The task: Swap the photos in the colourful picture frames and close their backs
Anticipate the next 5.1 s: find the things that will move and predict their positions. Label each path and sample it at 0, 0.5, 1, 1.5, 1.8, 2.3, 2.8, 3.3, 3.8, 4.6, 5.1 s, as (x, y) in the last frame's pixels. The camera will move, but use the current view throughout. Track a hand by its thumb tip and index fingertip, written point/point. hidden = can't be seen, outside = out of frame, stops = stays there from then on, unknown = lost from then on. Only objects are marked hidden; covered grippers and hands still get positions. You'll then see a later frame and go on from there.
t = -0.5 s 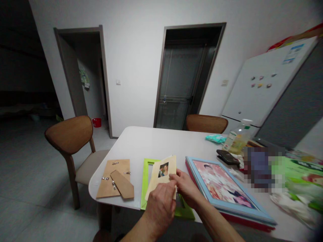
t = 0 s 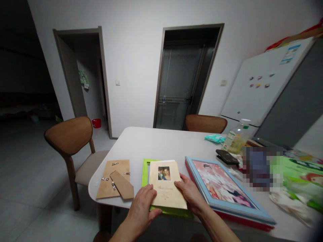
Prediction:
cream card with small couple photo: (166, 184) (162, 180) (162, 179) (161, 181) (159, 181) (160, 187) (160, 187) hidden hidden hidden hidden
brown frame backing board with stand: (115, 179) (115, 179) (115, 179) (115, 179) (115, 179) (116, 177) (137, 162) (161, 182) (160, 179) (159, 180) (158, 182)
left hand: (158, 212)/(158, 194) (158, 209)/(157, 200) (158, 209)/(158, 197) (160, 212)/(159, 198) (147, 206)/(148, 187) (109, 199)/(109, 186) (133, 178)/(129, 163) (156, 201)/(154, 182) (153, 207)/(155, 195) (152, 208)/(153, 197) (150, 208)/(152, 200)
right hand: (174, 183)/(171, 171) (169, 180)/(168, 170) (170, 178)/(169, 171) (168, 179)/(168, 175) (156, 182)/(154, 174) (122, 193)/(123, 180) (153, 177)/(151, 165) (174, 191)/(169, 185) (171, 193)/(168, 186) (161, 197)/(156, 193) (148, 181)/(147, 183)

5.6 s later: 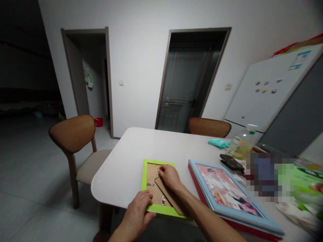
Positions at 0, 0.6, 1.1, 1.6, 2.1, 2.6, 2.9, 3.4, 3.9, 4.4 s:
lime green picture frame: (163, 186) (163, 186) (163, 186) (163, 186) (163, 186) (162, 187) (163, 178) (160, 182) (160, 183) (165, 181)
brown frame backing board with stand: (162, 186) (162, 186) (162, 186) (162, 186) (162, 186) (161, 186) (163, 176) hidden hidden hidden
left hand: (152, 214)/(155, 204) (152, 214)/(155, 206) (152, 214)/(156, 205) (151, 217)/(155, 207) (155, 215)/(160, 205) (166, 221)/(172, 207) (167, 204)/(169, 195) (145, 193)/(135, 180) (141, 205)/(139, 191) (148, 202)/(145, 182)
right hand: (160, 171)/(159, 172) (157, 167)/(157, 171) (157, 165)/(157, 166) (172, 172)/(169, 173) (174, 180)/(170, 181) (182, 185)/(179, 177) (177, 182)/(171, 177) (173, 184)/(173, 176) (177, 188)/(175, 178) (184, 188)/(182, 175)

